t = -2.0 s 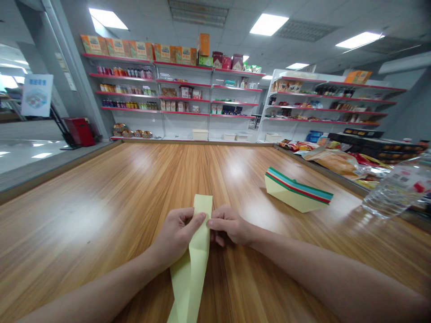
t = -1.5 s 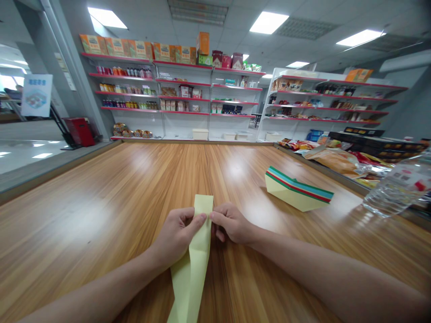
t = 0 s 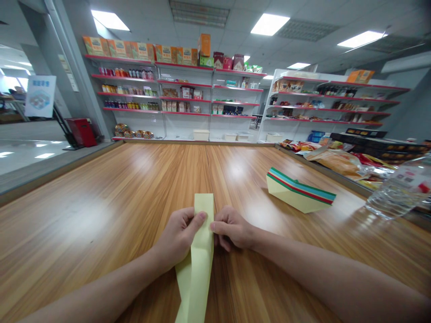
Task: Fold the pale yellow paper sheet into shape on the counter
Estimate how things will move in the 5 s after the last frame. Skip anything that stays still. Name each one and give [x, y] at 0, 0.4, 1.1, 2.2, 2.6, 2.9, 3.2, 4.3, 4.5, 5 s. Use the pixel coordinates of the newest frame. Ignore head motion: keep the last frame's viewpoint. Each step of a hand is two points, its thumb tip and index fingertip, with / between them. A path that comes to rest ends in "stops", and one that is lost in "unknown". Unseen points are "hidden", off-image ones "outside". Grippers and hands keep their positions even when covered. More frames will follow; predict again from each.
left hand: [208, 214]/[206, 230] [209, 215]/[209, 232] [213, 219]/[217, 237] [209, 217]/[206, 234] [215, 224]/[207, 242] [211, 219]/[206, 237] [211, 219]/[210, 236] [212, 219]/[218, 233] [213, 218]/[217, 234] [209, 219]/[209, 233]
right hand: [209, 226]/[218, 245] [209, 220]/[221, 236] [213, 227]/[221, 241] [215, 227]/[228, 233] [221, 217]/[231, 222] [223, 209]/[233, 213] [214, 236]/[224, 236] [215, 210]/[225, 228] [212, 213]/[225, 229] [212, 210]/[225, 224]

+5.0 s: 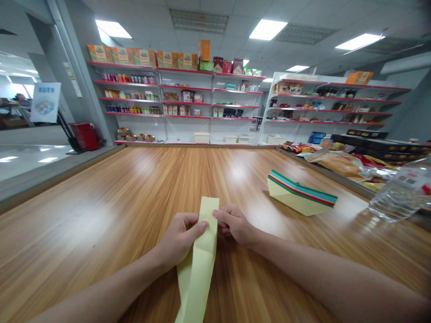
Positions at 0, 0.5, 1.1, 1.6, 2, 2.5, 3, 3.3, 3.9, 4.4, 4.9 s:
right hand: [214, 213]/[227, 227] [212, 224]/[224, 238] [215, 222]/[223, 242] [212, 229]/[223, 245] [214, 230]/[221, 244] [215, 221]/[221, 238] [212, 228]/[220, 242] [213, 230]/[221, 244] stops

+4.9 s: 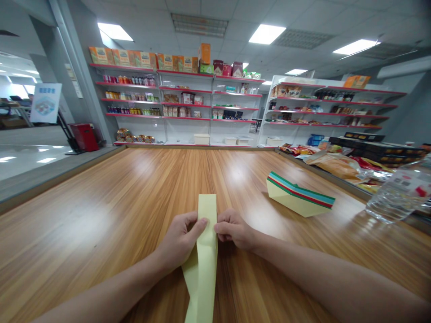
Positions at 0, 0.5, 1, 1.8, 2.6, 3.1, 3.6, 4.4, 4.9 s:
folded pale yellow paper sheet: [204, 246] [205, 243] [205, 243] [205, 242] [204, 241] [203, 240] [204, 239] [206, 234] [204, 234]
right hand: [215, 230]/[223, 243] [215, 226]/[225, 237] [215, 229]/[227, 238] [214, 231]/[223, 245] [216, 227]/[220, 243] [213, 227]/[219, 240] [215, 224]/[220, 239] [216, 213]/[221, 232] [212, 220]/[224, 237]

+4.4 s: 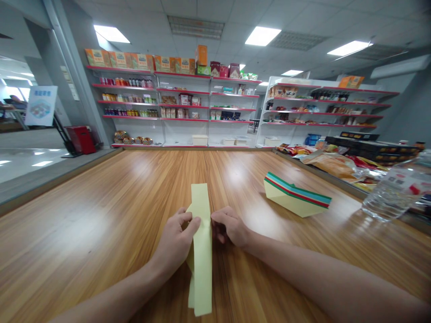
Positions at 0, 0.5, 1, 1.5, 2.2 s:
right hand: [212, 216]/[217, 235] [207, 222]/[219, 240] [208, 226]/[219, 241] [208, 231]/[221, 247] [209, 227]/[220, 244]

